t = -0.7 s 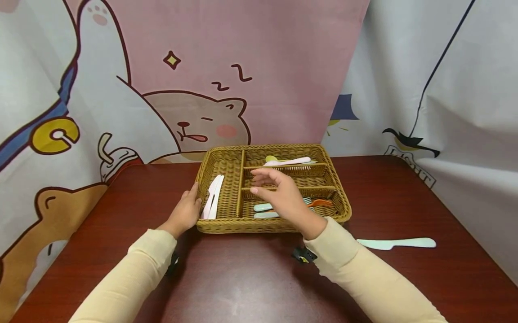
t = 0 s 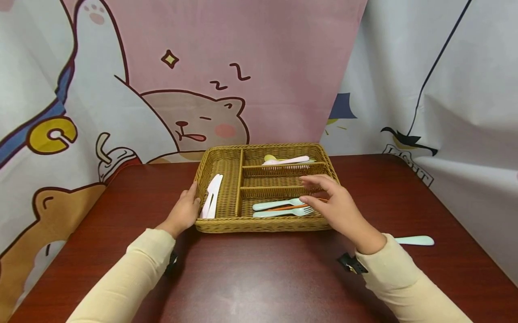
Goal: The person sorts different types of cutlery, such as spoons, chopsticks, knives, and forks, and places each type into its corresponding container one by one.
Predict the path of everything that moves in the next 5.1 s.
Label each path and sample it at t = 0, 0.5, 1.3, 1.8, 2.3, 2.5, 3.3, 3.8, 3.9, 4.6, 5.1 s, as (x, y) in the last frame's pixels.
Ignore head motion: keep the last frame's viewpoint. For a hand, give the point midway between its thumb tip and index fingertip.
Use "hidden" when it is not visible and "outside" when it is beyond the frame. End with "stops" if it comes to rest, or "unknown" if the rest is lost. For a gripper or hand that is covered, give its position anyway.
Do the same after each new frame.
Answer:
mint green plastic knife: (400, 240) (400, 240) (400, 240) (400, 240) (394, 241) (394, 240) (394, 240) (396, 240) (397, 237) (391, 210) (378, 194)
right hand: (306, 189) (343, 194) (378, 216) (392, 232) (399, 241) (400, 242) (402, 246) (405, 245) (406, 242) (396, 214) (381, 199)

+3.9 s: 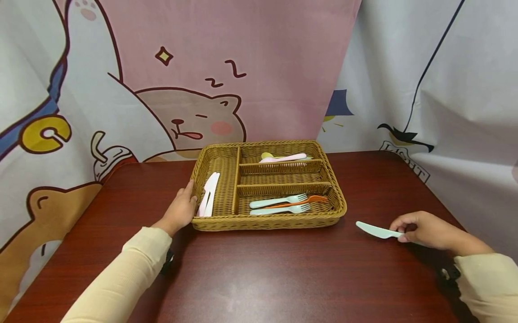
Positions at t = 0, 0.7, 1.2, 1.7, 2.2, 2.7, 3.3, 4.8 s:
mint green plastic knife: (393, 234) (387, 207) (373, 191) (348, 184) (324, 181) (287, 179) (256, 176) (211, 179)
right hand: (402, 239) (392, 211) (377, 196) (353, 187) (329, 182) (292, 181) (260, 176) (216, 178)

